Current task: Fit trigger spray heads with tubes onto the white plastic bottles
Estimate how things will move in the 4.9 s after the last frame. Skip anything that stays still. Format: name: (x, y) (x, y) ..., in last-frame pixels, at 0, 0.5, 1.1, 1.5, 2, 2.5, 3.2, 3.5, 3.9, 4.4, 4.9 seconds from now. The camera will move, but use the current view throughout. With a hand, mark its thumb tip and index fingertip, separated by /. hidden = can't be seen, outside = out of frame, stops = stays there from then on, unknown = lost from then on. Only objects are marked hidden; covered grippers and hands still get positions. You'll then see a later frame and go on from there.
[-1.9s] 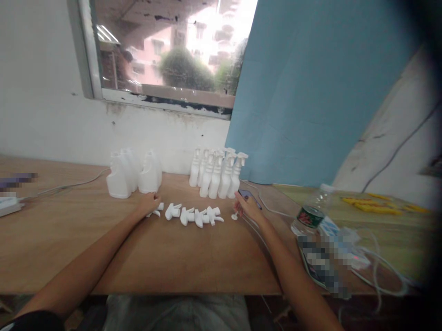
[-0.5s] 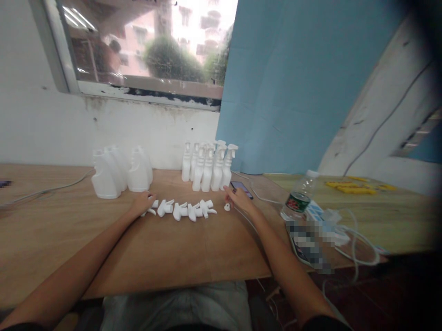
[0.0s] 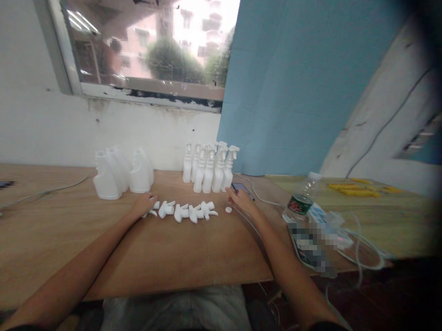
white plastic bottle: (198, 180) (198, 180) (198, 180) (198, 180) (198, 180) (190, 185) (170, 188) (180, 191) (180, 191) (176, 191) (175, 192)
white trigger spray head: (203, 151) (203, 151) (203, 151) (203, 151) hidden hidden (184, 142) (194, 147) (192, 146) (188, 147) (187, 149)
small metal screwdriver: (235, 191) (235, 191) (234, 190) (223, 180) (207, 168) (200, 168) (199, 154) stops
left hand: (157, 196)/(156, 200) (157, 196)/(155, 201) (158, 195)/(157, 200) (162, 194)/(161, 201) (162, 192)/(162, 199) (177, 176)/(175, 171) (181, 167)/(180, 156) (192, 173)/(193, 165) (193, 178)/(188, 170) (191, 177)/(186, 168) (188, 178)/(186, 168)
right hand: (227, 189)/(230, 202) (227, 188)/(229, 202) (226, 188)/(229, 202) (229, 174)/(216, 183) (213, 151)/(201, 155) (208, 147)/(195, 149) (188, 154)/(191, 152) (187, 153)/(193, 156) (187, 153)/(190, 153) (186, 157)/(191, 148) (187, 160)/(189, 154)

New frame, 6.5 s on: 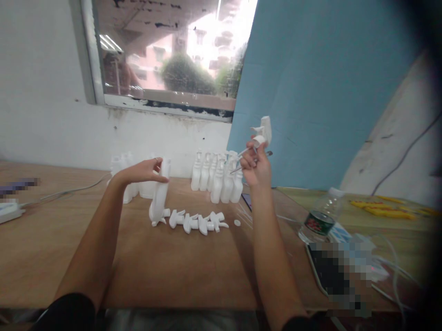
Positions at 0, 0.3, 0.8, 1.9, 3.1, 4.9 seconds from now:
white plastic bottle: (160, 196) (147, 191) (143, 192) (142, 188) stops
white trigger spray head: (263, 131) (255, 138) (244, 189) (238, 200) (189, 222) (185, 238)
small metal screwdriver: (266, 154) (263, 163) hidden hidden hidden (218, 231)
left hand: (168, 181)/(166, 172) (157, 176)/(144, 164) (153, 178)/(137, 163) (158, 163)/(144, 152) (188, 213)/(191, 217) (193, 224)/(190, 231)
right hand: (261, 140)/(253, 138) (257, 148)/(257, 152) (248, 189)/(255, 196) (240, 199)/(243, 203) (207, 202)/(199, 219) (207, 226)/(215, 241)

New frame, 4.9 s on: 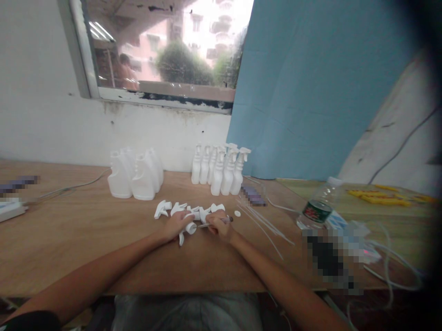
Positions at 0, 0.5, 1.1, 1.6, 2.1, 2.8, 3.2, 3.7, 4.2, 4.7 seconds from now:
white trigger spray head: (187, 229) (183, 220) (185, 219) (194, 232) stops
small metal screwdriver: (220, 222) (213, 227) (209, 230) (255, 195) (248, 196) (248, 197) (248, 197) (251, 193) (250, 193) (247, 196)
left hand: (195, 215)/(192, 223) (188, 206)/(187, 220) (188, 203)/(189, 218) (200, 227)/(199, 226) (201, 227)/(195, 231) (201, 227)/(197, 230) (201, 227)/(197, 230) (202, 228)/(196, 231) (201, 228)/(192, 232) (201, 228)/(199, 226)
right hand: (209, 217)/(217, 231) (203, 223)/(197, 223) (203, 226)/(190, 216) (247, 191)/(242, 198) (242, 195)/(239, 206) (241, 195)/(239, 208) (241, 196)/(241, 207) (245, 196)/(244, 205) (245, 196)/(244, 205) (241, 197)/(241, 208)

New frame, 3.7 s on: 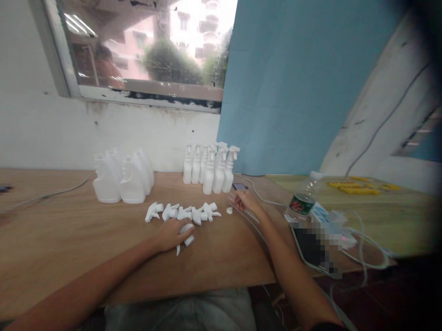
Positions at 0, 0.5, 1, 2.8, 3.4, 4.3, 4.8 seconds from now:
white plastic bottle: (208, 180) (208, 180) (208, 180) (208, 180) (208, 180) (203, 185) (191, 179)
white trigger spray head: (211, 151) (211, 151) (211, 151) (211, 151) (211, 151) (200, 136) (200, 136)
small metal screwdriver: (241, 190) (240, 190) (238, 193) hidden (219, 166) (225, 164) (228, 142)
left hand: (194, 228)/(189, 231) (193, 227)/(184, 233) (193, 228)/(191, 226) (190, 227)/(191, 229) (189, 219)/(187, 222) (209, 160)/(198, 149) (199, 164)/(197, 150)

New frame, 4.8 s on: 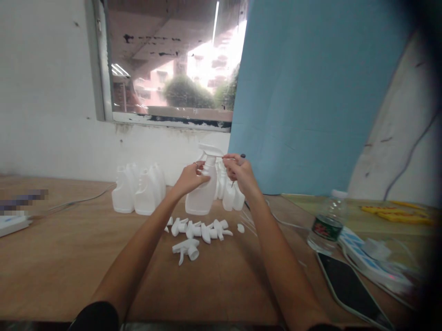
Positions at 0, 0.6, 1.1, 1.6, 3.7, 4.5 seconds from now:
white plastic bottle: (201, 194) (199, 199) (192, 197) (192, 207) hidden (127, 207)
white trigger spray head: (211, 153) (220, 158) (210, 157) (216, 153) (256, 190) (239, 194)
small metal screwdriver: (237, 157) (234, 162) (227, 167) (229, 166) (263, 195) (246, 200)
left hand: (210, 178)/(208, 164) (219, 185)/(211, 173) (205, 185)/(207, 178) (201, 182)/(210, 184) unknown
right hand: (224, 159)/(224, 159) (212, 160)/(218, 164) (209, 171)/(213, 165) (218, 164)/(210, 162) (255, 195)/(256, 190) (240, 200)/(242, 206)

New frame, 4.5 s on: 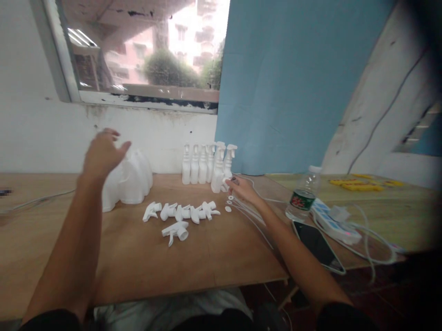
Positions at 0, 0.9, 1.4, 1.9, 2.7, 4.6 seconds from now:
white trigger spray head: (227, 176) (185, 203) (192, 216) (191, 214) (191, 214) (170, 200)
small metal screwdriver: (233, 180) hidden hidden hidden hidden (208, 201)
left hand: (135, 149)/(124, 143) (189, 207)/(186, 206) (197, 224)/(194, 218) (196, 221)/(191, 216) (196, 221)/(190, 218) (170, 189)/(170, 201)

